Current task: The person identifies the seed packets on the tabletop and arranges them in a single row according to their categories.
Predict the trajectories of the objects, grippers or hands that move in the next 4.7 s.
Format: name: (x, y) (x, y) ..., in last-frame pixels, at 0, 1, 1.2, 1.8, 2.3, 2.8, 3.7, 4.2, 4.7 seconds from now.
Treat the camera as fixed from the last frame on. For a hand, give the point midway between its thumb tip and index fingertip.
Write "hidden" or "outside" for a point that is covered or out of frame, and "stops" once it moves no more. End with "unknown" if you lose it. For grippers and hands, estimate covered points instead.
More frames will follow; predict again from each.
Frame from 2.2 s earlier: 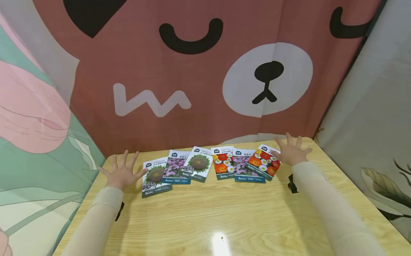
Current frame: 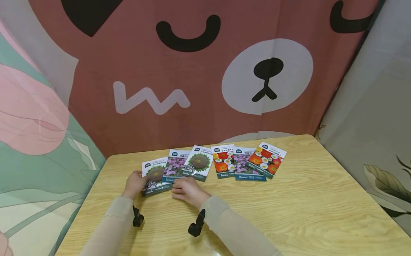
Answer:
sunflower seed packet: (156, 176) (146, 181) (147, 182) (149, 193) (146, 206) (143, 212) stops
left hand: (144, 175) (130, 180) (131, 182) (135, 191) (133, 203) (130, 209) stops
right hand: (176, 182) (169, 191) (167, 193) (165, 197) (161, 208) (158, 214) (157, 211) stops

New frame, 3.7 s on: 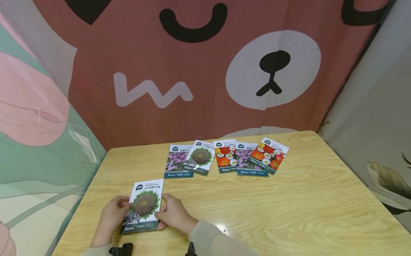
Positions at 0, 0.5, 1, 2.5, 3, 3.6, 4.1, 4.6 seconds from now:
left hand: (130, 202) (130, 202) (130, 201) (177, 171) (183, 163) (186, 161) (184, 164) (183, 171)
right hand: (158, 205) (158, 204) (158, 203) (201, 173) (208, 171) (211, 169) (212, 170) (214, 169)

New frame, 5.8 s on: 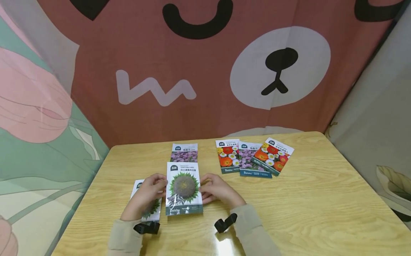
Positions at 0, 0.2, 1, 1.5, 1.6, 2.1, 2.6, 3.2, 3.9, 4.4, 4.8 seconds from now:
sunflower seed packet: (184, 188) (183, 191) (178, 200) (178, 202) stops
left hand: (168, 182) (168, 185) (164, 195) (164, 197) (163, 198) (163, 200) (163, 200) (163, 198) (163, 188) (165, 180) (168, 176)
right hand: (200, 188) (199, 190) (195, 198) (194, 198) (194, 199) (194, 199) (194, 201) (194, 201) (193, 196) (199, 185) (202, 179)

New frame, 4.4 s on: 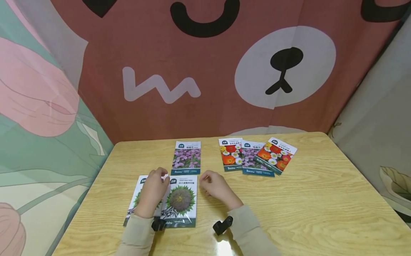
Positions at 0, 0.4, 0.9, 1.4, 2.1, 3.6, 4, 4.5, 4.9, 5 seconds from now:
purple flower seed packet: (187, 157) (187, 157) (187, 157) (187, 157) (188, 157) (194, 161) (201, 167) (207, 174) (210, 180) (210, 182)
left hand: (169, 176) (172, 173) (174, 168) (176, 164) (176, 161) (181, 169) (186, 174) (191, 181) (194, 187) (194, 189)
right hand: (202, 182) (205, 176) (205, 171) (202, 165) (202, 163) (212, 168) (218, 167) (225, 163) stops

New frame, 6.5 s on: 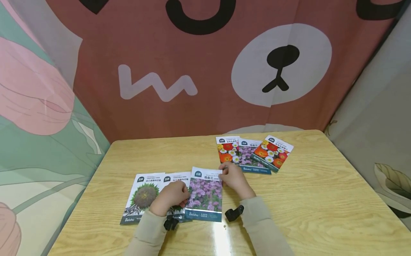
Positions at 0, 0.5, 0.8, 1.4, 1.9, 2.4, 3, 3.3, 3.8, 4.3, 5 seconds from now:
left hand: (189, 199) (189, 197) (191, 198) (190, 197) (194, 191) (206, 177) (225, 164) (235, 163) (241, 163) (238, 159) (236, 158)
right hand: (221, 173) (220, 172) (220, 172) (217, 173) (223, 168) (239, 160) (256, 160) (264, 163) stops

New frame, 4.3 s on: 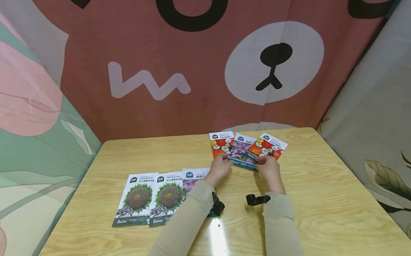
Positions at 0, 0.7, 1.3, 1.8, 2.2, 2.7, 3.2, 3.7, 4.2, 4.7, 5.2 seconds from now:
purple flower seed packet: (243, 151) (241, 153) (238, 156) (234, 159) (234, 169) (232, 177) (231, 183) (232, 187) (232, 189) stops
left hand: (232, 157) (230, 157) (228, 160) (225, 165) (223, 177) (220, 186) (219, 189) (218, 194) (217, 197) stops
right hand: (258, 164) (259, 165) (255, 165) (250, 164) (251, 162) (248, 166) (246, 173) (246, 177) stops

